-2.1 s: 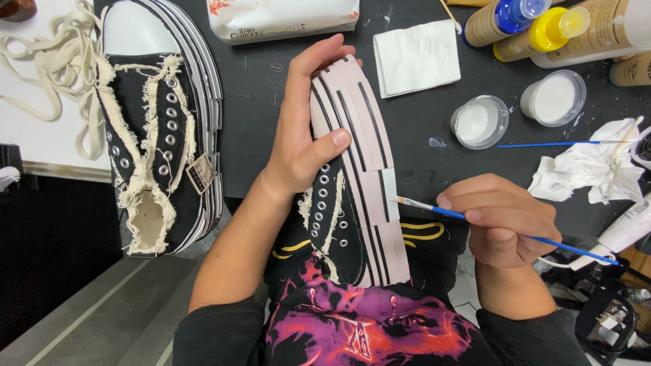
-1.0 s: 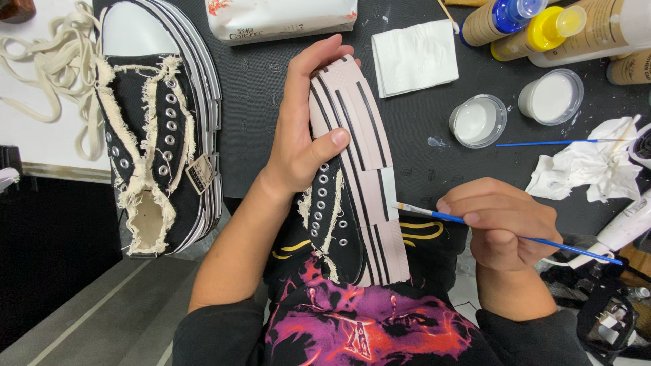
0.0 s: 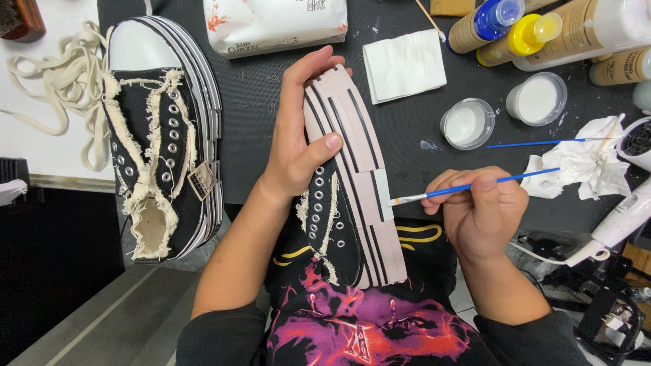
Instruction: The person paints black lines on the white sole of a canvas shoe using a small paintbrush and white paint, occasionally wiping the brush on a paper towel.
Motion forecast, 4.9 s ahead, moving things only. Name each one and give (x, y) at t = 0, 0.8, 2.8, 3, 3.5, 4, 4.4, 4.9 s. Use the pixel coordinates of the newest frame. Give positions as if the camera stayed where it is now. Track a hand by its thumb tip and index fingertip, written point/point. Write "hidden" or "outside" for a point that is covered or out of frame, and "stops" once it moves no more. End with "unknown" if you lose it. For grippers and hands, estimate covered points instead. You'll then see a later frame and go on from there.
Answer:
blue-handled flat paintbrush: (475, 186) (550, 142) (488, 205) (488, 213) (492, 216) (492, 218) (494, 219) (493, 224)
right hand: (490, 181)/(459, 193) (541, 123)/(518, 134) (498, 207)/(465, 200) (497, 212)/(465, 208) (499, 216)/(468, 210) (495, 219)/(466, 212) (498, 221)/(469, 211) (498, 227)/(468, 216)

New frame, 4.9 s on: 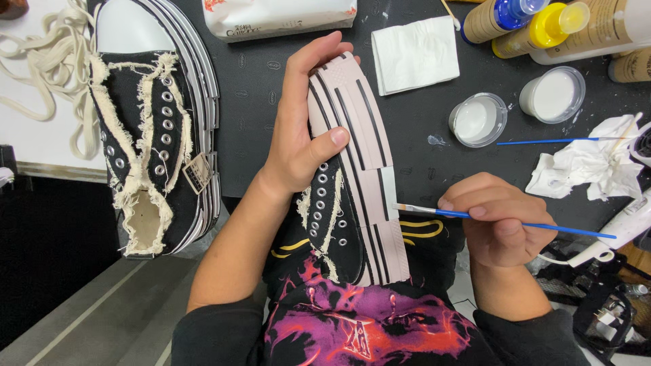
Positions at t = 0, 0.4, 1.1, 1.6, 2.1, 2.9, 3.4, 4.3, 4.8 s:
blue-handled flat paintbrush: (503, 222) (505, 224) (503, 222) (511, 228) (509, 251) (503, 257) (508, 197) (510, 188) (512, 197)
right hand: (509, 225)/(477, 212) (510, 228)/(476, 213) (505, 227)/(475, 212) (510, 232)/(475, 215) (500, 254)/(471, 230) (479, 251)/(463, 230) (513, 191)/(479, 197) (514, 181)/(479, 188) (514, 191)/(478, 196)

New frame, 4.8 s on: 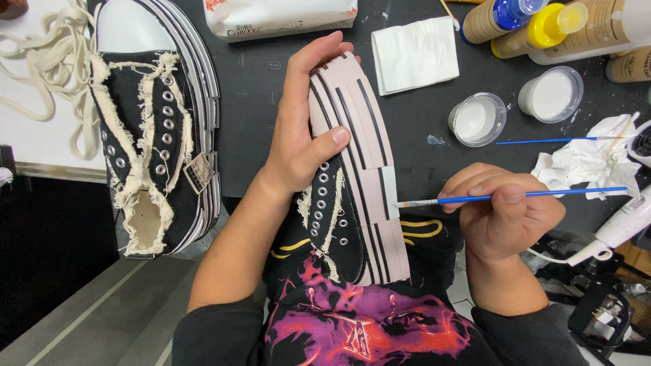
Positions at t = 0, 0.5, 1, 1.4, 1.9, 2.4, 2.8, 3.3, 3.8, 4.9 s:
blue-handled flat paintbrush: (511, 196) (510, 205) (514, 215) (509, 217) (508, 214) (511, 209) (512, 211) (510, 213) (509, 211) (525, 207)
right hand: (513, 190)/(477, 196) (511, 197)/(475, 202) (512, 206)/(476, 208) (509, 206)/(470, 211) (508, 205)/(473, 205) (516, 199)/(476, 203) (515, 205)/(476, 203) (509, 210)/(473, 207) (505, 206)/(471, 200) (528, 203)/(486, 195)

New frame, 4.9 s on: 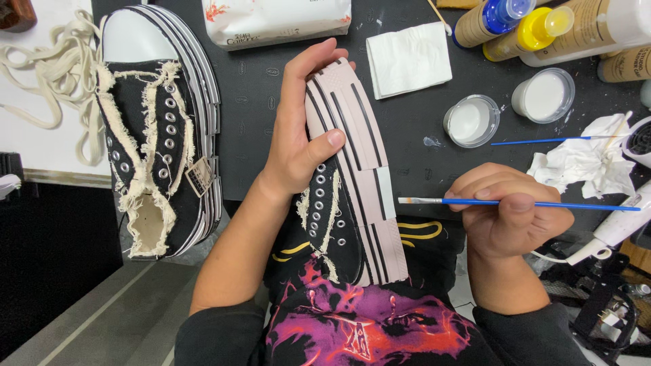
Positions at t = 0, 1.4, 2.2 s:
blue-handled flat paintbrush: (519, 203) (508, 203) (506, 211)
right hand: (521, 200)/(482, 193) (508, 195)/(473, 195) (508, 204)/(474, 204)

